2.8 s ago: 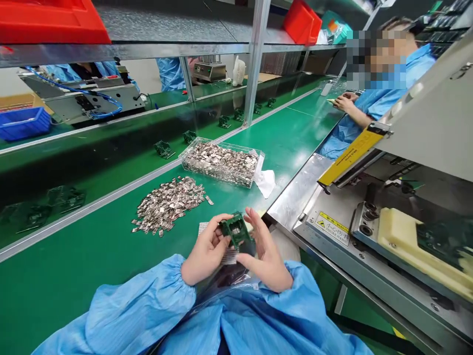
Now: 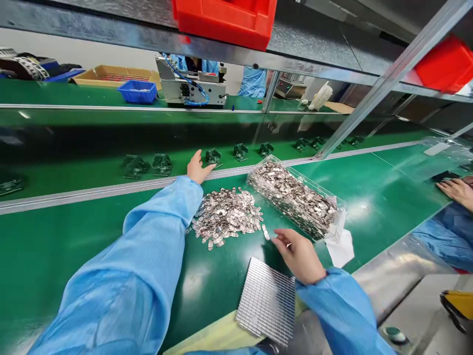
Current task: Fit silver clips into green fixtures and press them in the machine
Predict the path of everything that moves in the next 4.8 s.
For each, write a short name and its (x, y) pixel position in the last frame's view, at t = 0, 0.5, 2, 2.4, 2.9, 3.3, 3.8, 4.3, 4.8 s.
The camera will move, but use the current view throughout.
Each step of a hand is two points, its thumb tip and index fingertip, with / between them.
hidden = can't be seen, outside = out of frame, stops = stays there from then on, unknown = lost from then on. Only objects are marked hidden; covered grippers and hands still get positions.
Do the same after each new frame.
green plastic fixture: (162, 164) (161, 160) (280, 344) (282, 345) (279, 351) outside (320, 323) (314, 309) (309, 312)
left hand: (211, 165)/(199, 151) (170, 164)/(166, 152) (273, 354)/(271, 308) outside/(273, 317) (269, 345)/(269, 317) outside/(276, 331) (306, 315)/(290, 284) (302, 307)/(290, 279) (302, 311)/(297, 285)
right hand: (275, 240)/(274, 239) (268, 237)/(272, 239) (290, 349)/(286, 351) (281, 344)/(279, 353) (284, 347)/(283, 351) outside (304, 352)/(286, 349) (284, 337)/(276, 354) (321, 334)/(317, 329)

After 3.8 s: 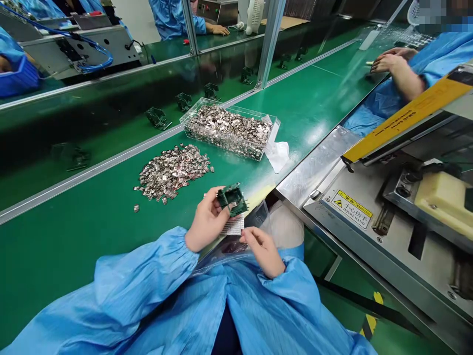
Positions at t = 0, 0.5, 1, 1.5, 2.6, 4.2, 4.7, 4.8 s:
green plastic fixture: hidden hidden hidden (467, 217) outside (271, 155) (167, 124) (152, 120)
green plastic fixture: (232, 200) (238, 200) (239, 203) (242, 204) outside hidden hidden hidden
left hand: (237, 205)/(229, 193) (240, 204)/(234, 192) (236, 205)/(235, 193) (235, 209)/(236, 195) outside (223, 147)/(214, 130) unknown
right hand: (247, 228)/(242, 235) (240, 229)/(241, 243) (251, 212)/(248, 210) (240, 204)/(239, 208) outside unknown

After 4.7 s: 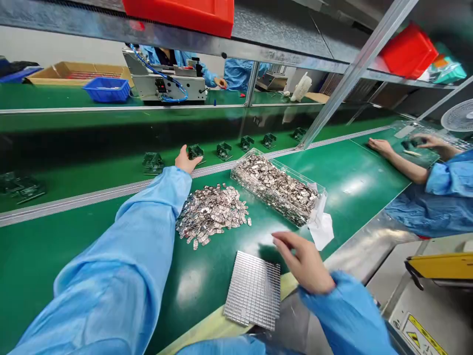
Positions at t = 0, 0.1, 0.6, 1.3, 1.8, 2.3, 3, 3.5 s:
green plastic fixture: (214, 160) (202, 152) stops
green plastic fixture: (153, 163) (153, 163) (153, 163) (217, 284) (247, 324) (243, 318) (260, 345) (284, 284)
small silver clip: (250, 222) (250, 222) (256, 226) (262, 300) hidden hidden hidden hidden
right hand: (277, 242)/(272, 240) (256, 224)/(254, 222) (254, 227)/(258, 231) (269, 303)/(267, 308) (249, 314)/(248, 322) (248, 312)/(247, 316) (258, 338)/(264, 348) (284, 318)/(270, 325)

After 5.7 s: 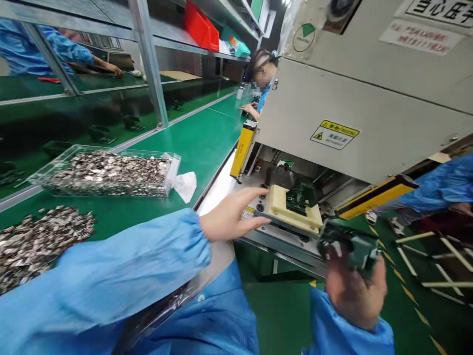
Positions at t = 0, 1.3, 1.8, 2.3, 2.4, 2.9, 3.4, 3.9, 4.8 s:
green plastic fixture: (301, 197) (220, 235) (193, 233) outside outside outside stops
green plastic fixture: (349, 247) (293, 200) stops
green plastic fixture: hidden hidden hidden hidden hidden hidden hidden (76, 296) (100, 298)
small silver clip: hidden hidden hidden hidden hidden (91, 226) (84, 233) hidden hidden
left hand: (269, 222)/(271, 191) (216, 248)/(226, 220) (178, 248)/(194, 221) outside outside unknown

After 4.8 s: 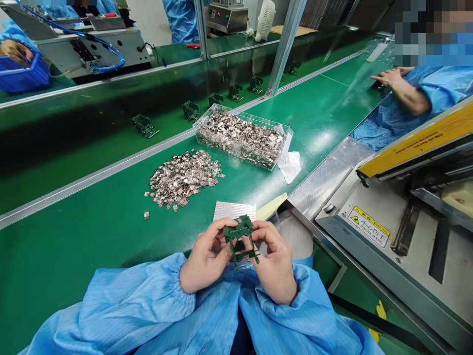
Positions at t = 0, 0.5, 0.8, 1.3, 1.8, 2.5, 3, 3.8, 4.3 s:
green plastic fixture: (242, 240) (241, 239) (240, 239) (243, 246) (242, 213) (249, 200) (248, 203) (255, 213) (349, 281)
left hand: (236, 243)/(236, 227) (237, 240)/(238, 225) (237, 240)/(237, 225) (240, 247)/(241, 230) (245, 220)/(237, 202) (250, 204)/(243, 190) (245, 209)/(244, 193) (251, 218)/(248, 201) (307, 270)/(331, 238)
right hand: (246, 237)/(247, 244) (243, 237)/(248, 239) (244, 236)/(248, 239) (244, 245)/(252, 249) (265, 237)/(258, 242) (252, 241)/(253, 253) (255, 210)/(254, 210) (252, 211)/(255, 216) (339, 311)/(347, 251)

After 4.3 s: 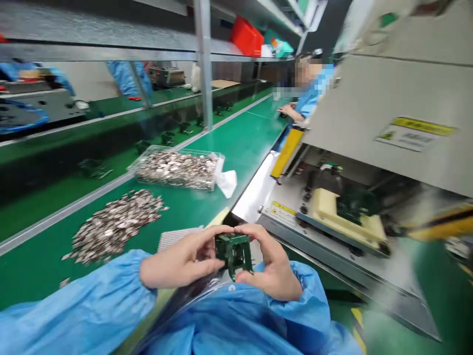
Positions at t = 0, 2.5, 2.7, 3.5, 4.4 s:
green plastic fixture: (356, 205) (45, 190) (63, 185) stops
green plastic fixture: hidden outside outside outside (142, 254)
left hand: (223, 262)/(238, 229) (54, 191)/(26, 184) (29, 207)/outside outside (149, 263)/(152, 239)
right hand: (238, 282)/(241, 233) (191, 213)/(192, 213) (164, 206)/(165, 205) (167, 207)/(178, 205) (168, 256)/(168, 264)

